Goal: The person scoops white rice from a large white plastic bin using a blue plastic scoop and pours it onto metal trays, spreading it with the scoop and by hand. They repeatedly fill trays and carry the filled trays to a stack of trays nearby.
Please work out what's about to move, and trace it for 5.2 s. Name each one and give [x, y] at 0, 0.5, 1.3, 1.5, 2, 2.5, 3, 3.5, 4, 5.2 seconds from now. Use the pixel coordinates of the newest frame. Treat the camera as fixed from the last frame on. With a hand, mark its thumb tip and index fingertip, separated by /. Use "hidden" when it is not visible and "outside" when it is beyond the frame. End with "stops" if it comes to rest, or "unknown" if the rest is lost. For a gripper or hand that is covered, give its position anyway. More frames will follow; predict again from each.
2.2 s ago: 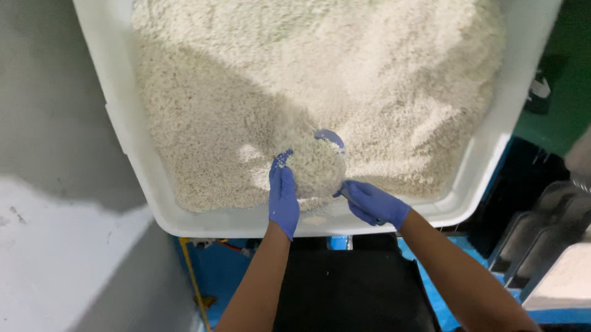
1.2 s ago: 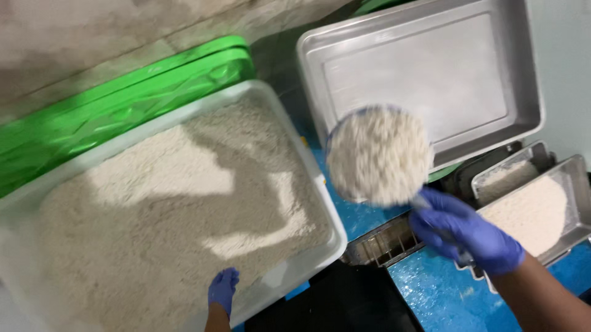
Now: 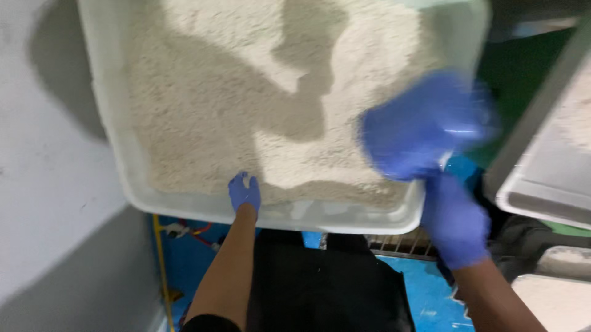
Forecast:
blue plastic scoop: [422, 124] [300, 155] [309, 182] [362, 207] outside outside [539, 153] [277, 128] [288, 141] outside
left hand: [255, 173]/[246, 171] [238, 154]/[229, 156] [250, 153]/[259, 159] [256, 152]/[253, 146] [307, 173]/[308, 174] [318, 168]/[311, 166] [274, 161]/[269, 159] [239, 137]/[244, 138] [237, 142]/[252, 148] [341, 164]/[336, 157]
right hand: [435, 183]/[441, 175] [290, 181]/[303, 176] [337, 217]/[319, 227] [386, 251]/[349, 244] [568, 265]/[562, 258] outside [458, 203]/[471, 195] [269, 160]/[280, 160] [302, 185]/[300, 183] outside

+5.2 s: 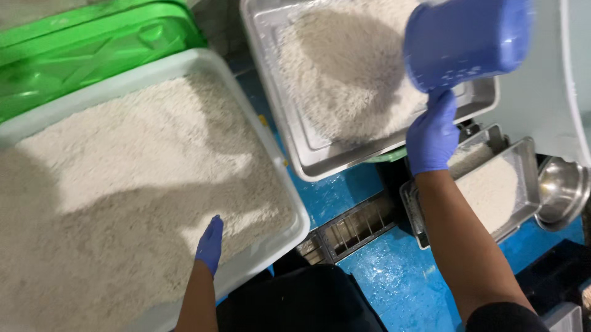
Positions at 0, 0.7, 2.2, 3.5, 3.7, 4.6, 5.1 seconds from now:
blue plastic scoop: [466, 41] [204, 217] [206, 222] stops
rectangular metal tray: [368, 65] [368, 65] [368, 70] [476, 224] [495, 232] [513, 199] [510, 192]
left hand: [218, 217]/[219, 212] [136, 231]/[150, 219] [254, 120]/[242, 125] [412, 164]/[411, 158] [446, 166]/[444, 164] [442, 199]/[435, 195] [401, 218]/[397, 217]
right hand: [424, 108]/[438, 93] [220, 262]/[219, 231] [472, 63]/[474, 67] [491, 293]/[479, 296] [502, 301]/[486, 298] [483, 265]/[475, 268] [465, 249]/[461, 253]

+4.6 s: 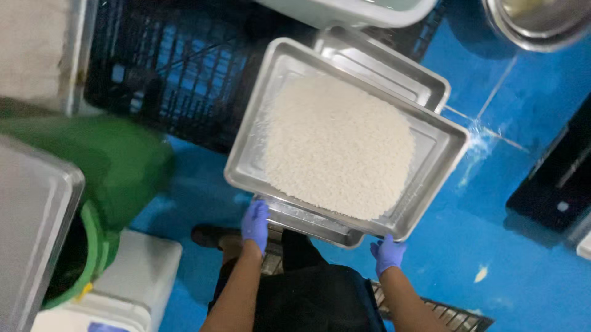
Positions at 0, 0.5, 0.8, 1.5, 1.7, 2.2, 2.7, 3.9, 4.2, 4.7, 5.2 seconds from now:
blue plastic scoop: outside outside outside outside outside [9, 304] [112, 301] outside outside outside outside
rectangular metal tray: [345, 140] [316, 147] [309, 156] [215, 226] stops
left hand: [266, 196]/[266, 190] [247, 238]/[252, 233] [236, 264]/[242, 259] [173, 331]/[180, 317] outside outside outside outside outside outside outside/[133, 328]
right hand: [386, 221]/[387, 224] [341, 224]/[350, 224] [339, 228]/[349, 223] outside outside [39, 312]/[12, 311] [131, 322]/[125, 303] outside outside outside [42, 194]/[19, 171]

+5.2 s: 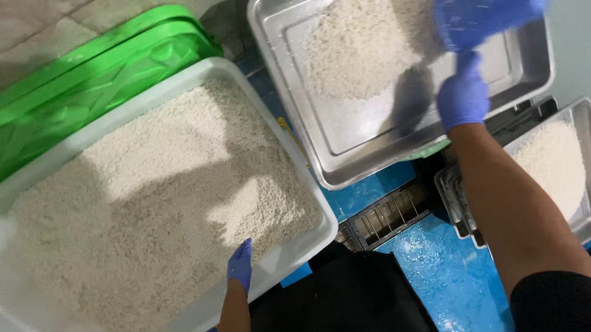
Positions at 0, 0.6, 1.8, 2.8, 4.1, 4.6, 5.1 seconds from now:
blue plastic scoop: [485, 18] [252, 160] [211, 262] [406, 113] [245, 198] [187, 224] [197, 235]
left hand: [250, 240]/[250, 235] [178, 260]/[171, 262] [183, 265]/[195, 258] [237, 255]/[240, 251] [160, 269]/[162, 268] [135, 237]/[146, 232] [145, 251]/[163, 250]
right hand: [451, 78]/[468, 54] [282, 198]/[285, 180] [237, 271]/[242, 284] [418, 186]/[404, 177] [266, 227]/[271, 214] [178, 254]/[193, 249] [222, 261]/[227, 260]

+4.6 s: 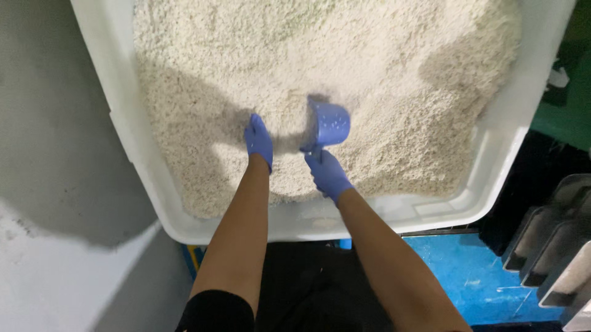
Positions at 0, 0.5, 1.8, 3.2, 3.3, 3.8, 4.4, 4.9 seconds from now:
blue plastic scoop: [328, 124] [337, 143] outside [379, 152] stops
left hand: [253, 106]/[254, 106] [259, 127]/[275, 136] [350, 181]/[350, 178] [503, 112]/[494, 103] [520, 111]/[505, 105] [462, 99]/[442, 96] [567, 175]/[559, 150] [506, 279]/[495, 256]
right hand: [303, 151]/[310, 153] [356, 185]/[350, 185] outside outside outside outside outside outside

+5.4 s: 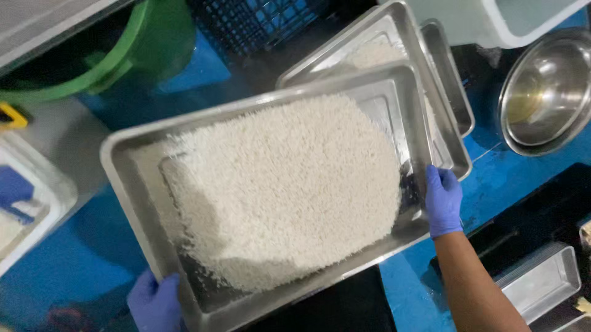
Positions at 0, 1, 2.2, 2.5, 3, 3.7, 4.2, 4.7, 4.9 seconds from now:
blue plastic scoop: [13, 187] [13, 187] [13, 187] [13, 187] [13, 187] outside outside outside outside
rectangular metal tray: [277, 196] [378, 123] [367, 136] [367, 136] [367, 136] hidden hidden hidden hidden
left hand: [174, 273]/[168, 261] [310, 211]/[309, 211] [249, 206]/[259, 201] [161, 228]/[182, 216] [78, 256]/[99, 243] outside outside outside outside
right hand: [432, 164]/[429, 169] [482, 80]/[481, 81] [220, 251]/[213, 230] [242, 226]/[249, 209] [81, 217]/[78, 206] outside/[3, 177] outside outside outside

